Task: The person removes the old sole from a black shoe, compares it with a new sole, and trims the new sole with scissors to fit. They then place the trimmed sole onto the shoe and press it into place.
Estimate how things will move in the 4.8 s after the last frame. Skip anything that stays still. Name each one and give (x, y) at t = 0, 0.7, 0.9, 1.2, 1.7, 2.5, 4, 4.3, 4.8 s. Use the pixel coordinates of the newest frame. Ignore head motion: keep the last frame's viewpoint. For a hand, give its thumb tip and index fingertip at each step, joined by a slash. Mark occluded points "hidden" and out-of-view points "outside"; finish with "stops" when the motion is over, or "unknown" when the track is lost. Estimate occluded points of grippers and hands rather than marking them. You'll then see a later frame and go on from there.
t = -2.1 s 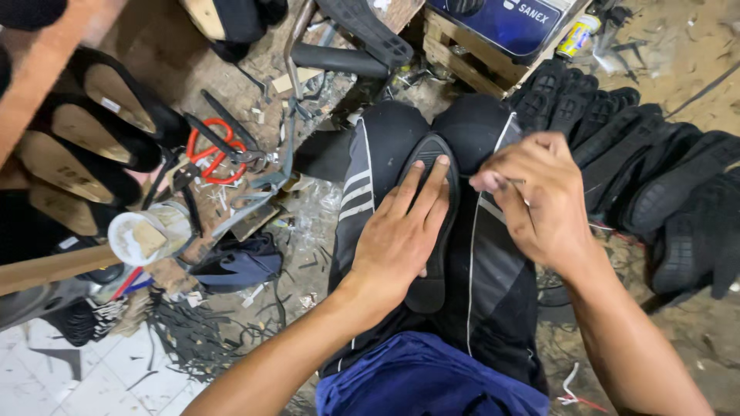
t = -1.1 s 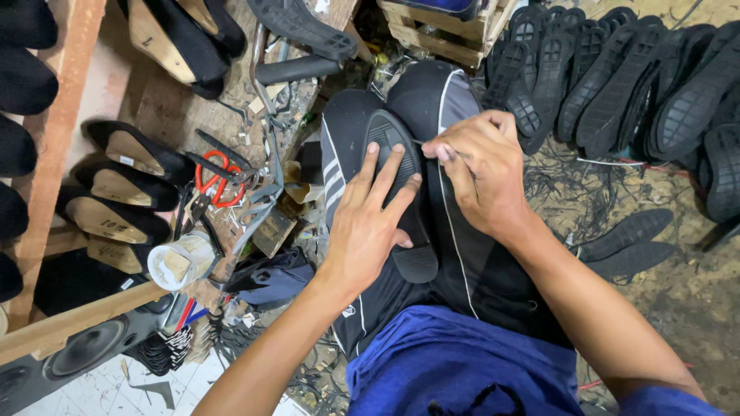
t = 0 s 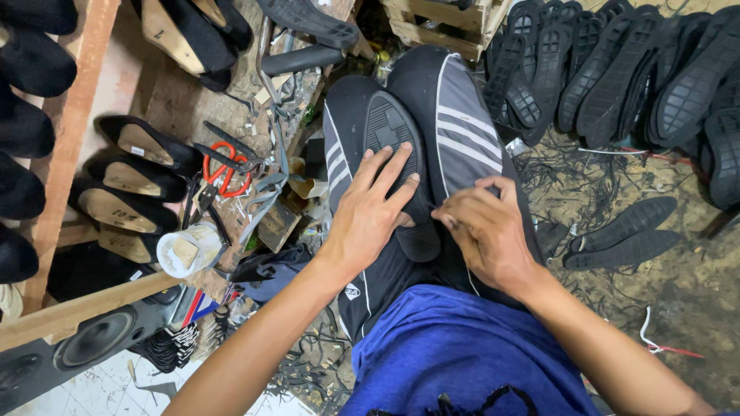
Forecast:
black rubber sole: (401, 176) (398, 173) (396, 173) (397, 171) (393, 170) (394, 163) (455, 160) stops
black shoe on wooden last: hidden hidden hidden hidden hidden (394, 186) (277, 178) (274, 181) (275, 194)
left hand: (406, 225)/(416, 177) (403, 223)/(414, 176) (401, 222)/(411, 175) (401, 221)/(411, 174) (400, 220)/(408, 174) (378, 172)/(365, 136) (250, 131)/(286, 98) (241, 139)/(285, 103) (251, 162)/(288, 122)
right hand: (445, 216)/(436, 213) (441, 203)/(430, 200) (439, 218)/(431, 212) (433, 206)/(427, 202) (427, 144)/(423, 146) (408, 223)/(419, 190) (478, 196)/(474, 176) (429, 222)/(420, 209) (379, 229)/(376, 186)

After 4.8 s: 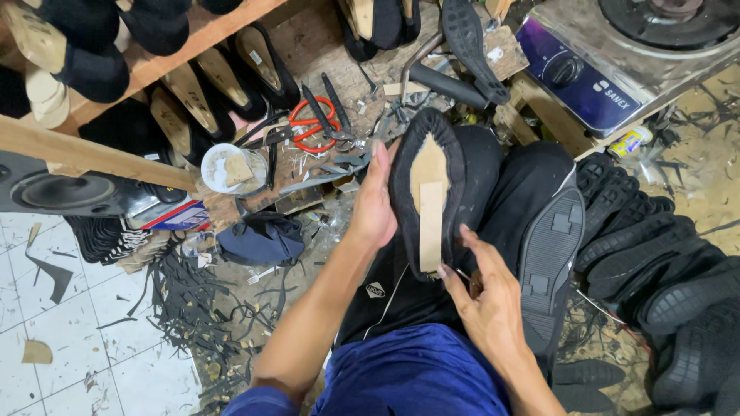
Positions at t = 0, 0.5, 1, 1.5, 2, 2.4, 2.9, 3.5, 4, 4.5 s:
black rubber sole: (547, 268) (547, 268) (547, 268) (547, 268) (547, 268) (544, 244) (520, 222) (516, 223) (445, 213) (444, 213)
black shoe on wooden last: (428, 194) (438, 202) (455, 184) (301, 45) stops
black shoe on wooden last: (379, 21) (379, 21) (379, 21) (379, 21) (379, 21) (378, 5) (416, 195) (431, 177) (426, 200) (424, 202)
left hand: (376, 145)/(422, 133) (376, 165)/(428, 149) (433, 224)/(438, 188) (312, 40)/(306, 36) outside outside/(366, 3) (401, 173)/(419, 166) (402, 138)/(416, 116) (459, 173)/(456, 122) (453, 169)/(452, 131)
right hand: (444, 272)/(465, 233) (443, 273)/(469, 227) (440, 246)/(449, 203) (534, 225)/(547, 198) (555, 260)/(606, 238) (540, 258)/(561, 249) (537, 254)/(535, 236) (535, 243)/(533, 244) (473, 226)/(464, 217) (471, 226)/(465, 218)

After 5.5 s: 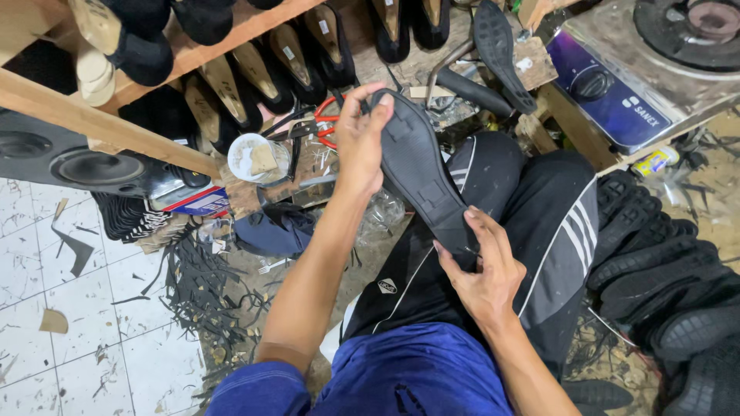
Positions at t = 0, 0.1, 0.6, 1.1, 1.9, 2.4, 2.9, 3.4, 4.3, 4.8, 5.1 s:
black rubber sole: (421, 176) (417, 175) (406, 170) (400, 172) (404, 180) (405, 180) (485, 234) (508, 250) (505, 259) (508, 274) (510, 273)
black shoe on wooden last: (416, 179) (413, 177) (406, 174) (400, 175) (409, 178) (409, 178) (473, 236) (491, 249) (489, 258) (490, 271) (492, 269)
thin marking pen: hidden hidden hidden (463, 241) hidden hidden hidden (492, 311) (488, 321) (485, 333) (487, 333)
left hand: (390, 104)/(383, 89) (383, 104)/(377, 90) (361, 109)/(356, 100) (353, 116)/(349, 110) (354, 121)/(349, 111) (357, 119)/(351, 107) (497, 190)/(501, 165) (526, 220)/(535, 193) (528, 234)/(532, 206) (529, 263)/(534, 236) (532, 263)/(537, 236)
right hand: (440, 245)/(470, 212) (440, 244)/(467, 212) (437, 238)/(452, 214) (434, 243)/(495, 191) (436, 243)/(449, 221) (440, 253)/(449, 229) (469, 303)/(494, 255) (472, 321)/(508, 265) (464, 330)/(505, 275) (465, 333)/(501, 295) (468, 331)/(507, 293)

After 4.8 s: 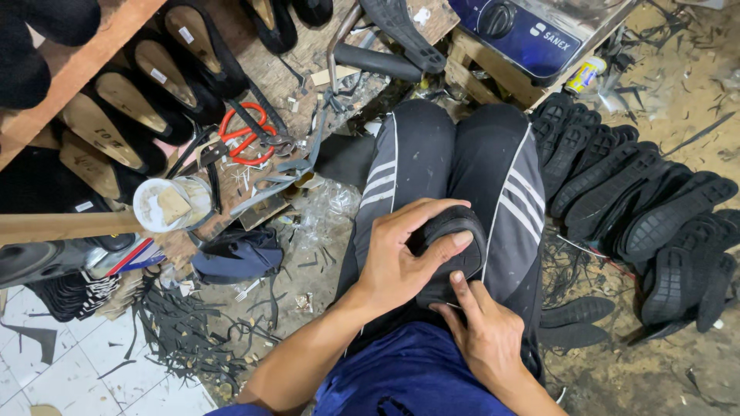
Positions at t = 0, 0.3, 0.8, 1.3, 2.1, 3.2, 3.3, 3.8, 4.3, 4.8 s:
black rubber sole: (449, 254) (450, 252) (426, 190) (553, 218) (343, 130) (328, 145) (329, 145) (362, 152) (443, 223) (450, 216)
black shoe on wooden last: (437, 248) (439, 246) (405, 185) (451, 197) (341, 140) (334, 144) (335, 143) (363, 156) (437, 223) (446, 215)
thin marking pen: (453, 306) (455, 306) hidden hidden hidden hidden hidden hidden (464, 278) (467, 271)
left hand: (465, 238)/(465, 206) (469, 235)/(467, 205) (421, 159)/(411, 110) (569, 241)/(562, 186) (282, 49)/(289, 33) (253, 82)/(266, 81) (252, 83)/(264, 82) (310, 82)/(309, 50) (454, 169)/(457, 145) (473, 152)/(464, 125)
right hand: (436, 310)/(458, 266) (439, 307)/(462, 262) (436, 261)/(440, 205) (449, 248)/(454, 220) (395, 223)/(397, 190) (381, 213)/(391, 183) (385, 219)/(396, 188) (423, 235)/(416, 198) (445, 294)/(456, 232) (443, 293)/(460, 214)

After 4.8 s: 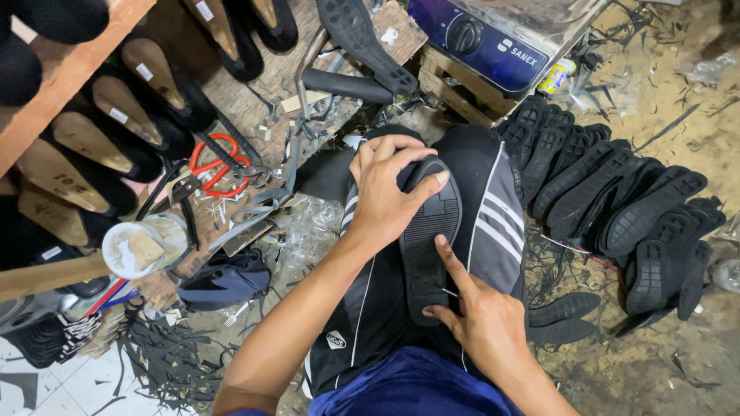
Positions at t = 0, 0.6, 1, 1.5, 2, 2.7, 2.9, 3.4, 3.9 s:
black rubber sole: (429, 240) (433, 228) (443, 208) (465, 195) (484, 170) (485, 169) (484, 233) (457, 226) (442, 220)
black shoe on wooden last: (424, 240) (437, 224) (444, 214) (452, 203) (469, 172) (470, 172) (463, 186) (442, 230) (428, 225)
left hand: (446, 179)/(435, 151) (431, 255)/(446, 199) (457, 241)/(458, 194) (481, 260)/(517, 194) (516, 285)/(551, 239) (514, 289)/(545, 259) (509, 249)/(533, 216) (442, 274)/(506, 189) (476, 239)/(478, 196)
right hand: (428, 315)/(439, 236) (429, 313)/(445, 242) (457, 302)/(461, 246) (437, 265)/(425, 256) (433, 274)/(427, 263) (433, 285)/(431, 273) (455, 236)/(433, 232) (440, 197)/(432, 191) (442, 168)/(441, 159)

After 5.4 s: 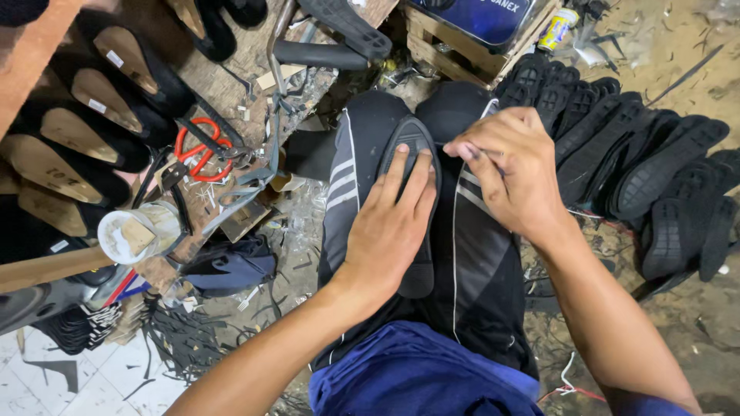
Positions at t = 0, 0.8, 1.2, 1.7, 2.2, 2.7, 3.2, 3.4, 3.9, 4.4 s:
thin marking pen: (451, 147) (440, 222) (434, 255) (445, 238) (457, 219) (449, 128) (453, 211) (466, 185) (444, 227) hidden
left hand: (418, 207)/(428, 169) (399, 231)/(428, 178) (402, 222)/(426, 180) (401, 220)/(426, 179) (397, 245)/(426, 181) (399, 240)/(425, 184) (404, 222)/(430, 179) (399, 239)/(430, 181) (403, 221)/(427, 180) (400, 238)/(429, 181)
right hand: (463, 147)/(455, 150) (444, 234)/(441, 233) (442, 267)/(436, 261) (442, 295)/(438, 291) (442, 216)/(442, 216) (438, 129)/(435, 134) (472, 210)/(461, 216) (476, 196)/(465, 191) (452, 230)/(442, 230) (459, 280)/(453, 283)

